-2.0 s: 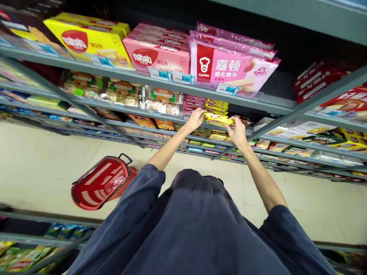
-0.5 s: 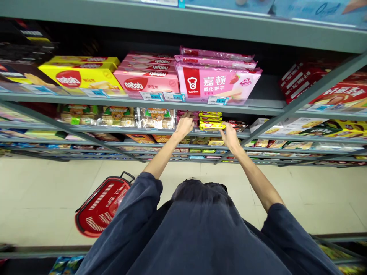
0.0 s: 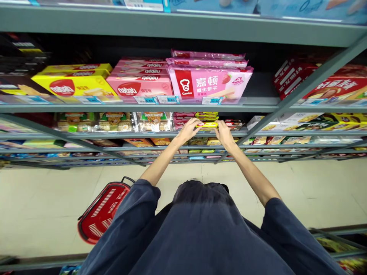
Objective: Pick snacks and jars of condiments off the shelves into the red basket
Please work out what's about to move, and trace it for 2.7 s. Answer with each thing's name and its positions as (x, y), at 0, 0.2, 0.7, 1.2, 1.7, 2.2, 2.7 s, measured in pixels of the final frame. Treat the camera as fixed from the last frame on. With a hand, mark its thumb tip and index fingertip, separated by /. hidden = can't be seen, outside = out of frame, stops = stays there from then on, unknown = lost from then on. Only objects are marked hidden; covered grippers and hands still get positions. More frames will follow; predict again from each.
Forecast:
left hand: (202, 127)/(203, 124) (201, 127)/(202, 124) (202, 128)/(204, 124) (202, 129)/(204, 123) (194, 130)/(195, 128) (190, 170)/(188, 169) unknown
right hand: (215, 128)/(213, 122) (214, 127)/(212, 121) (216, 128)/(213, 124) (215, 128)/(212, 122) (220, 134)/(218, 131) (213, 150)/(212, 149) (206, 138)/(206, 135)

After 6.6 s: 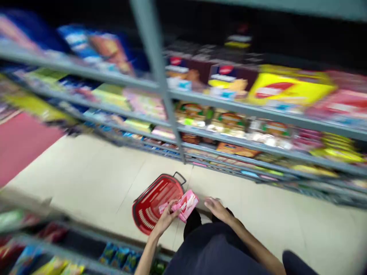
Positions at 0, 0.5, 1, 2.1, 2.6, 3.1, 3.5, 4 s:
small pink wafer pack: (187, 205) (300, 194) (307, 145) (306, 146) (309, 149) stops
left hand: (183, 212)/(180, 207) (310, 199)/(295, 188) (303, 144)/(300, 139) (296, 144)/(296, 137) (331, 164)/(326, 163) (335, 165)/(331, 161) (353, 166)/(342, 164) (357, 167)/(345, 166)
right hand: (204, 204)/(203, 201) (319, 201)/(312, 184) (327, 151)/(325, 141) (326, 153)/(324, 144) (351, 170)/(344, 165) (348, 167)/(337, 163) (361, 169)/(347, 164) outside/(356, 166)

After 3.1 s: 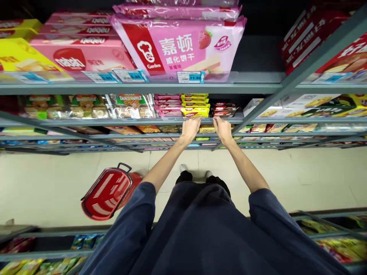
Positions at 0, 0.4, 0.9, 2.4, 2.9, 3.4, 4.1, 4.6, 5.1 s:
left hand: (200, 121)/(202, 117) (211, 118)/(210, 118) (219, 117)/(217, 118) (183, 118)/(182, 115) (187, 117)/(187, 116) (187, 119)/(187, 116) (188, 121)/(188, 117) unknown
right hand: (214, 119)/(213, 118) (225, 119)/(222, 116) (232, 119)/(229, 116) (198, 120)/(197, 116) (201, 119)/(200, 116) (203, 120)/(201, 116) (201, 122)/(200, 117) unknown

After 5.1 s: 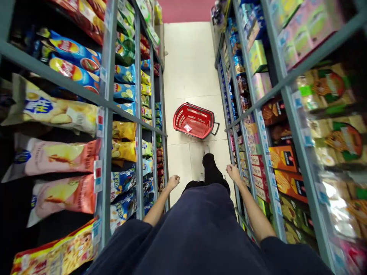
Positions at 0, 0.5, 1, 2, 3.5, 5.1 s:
small pink wafer pack: (188, 128) (188, 128) (187, 127) (217, 172) outside (354, 266)
left hand: (184, 175)/(182, 177) (171, 155)/(173, 160) (166, 151)/(167, 156) (218, 174)/(216, 170) (362, 268)/outside (290, 235)/(283, 228)
right hand: (224, 165)/(225, 167) (192, 129)/(194, 129) (186, 128)/(189, 129) (229, 183)/(230, 175) outside outside/(295, 268)

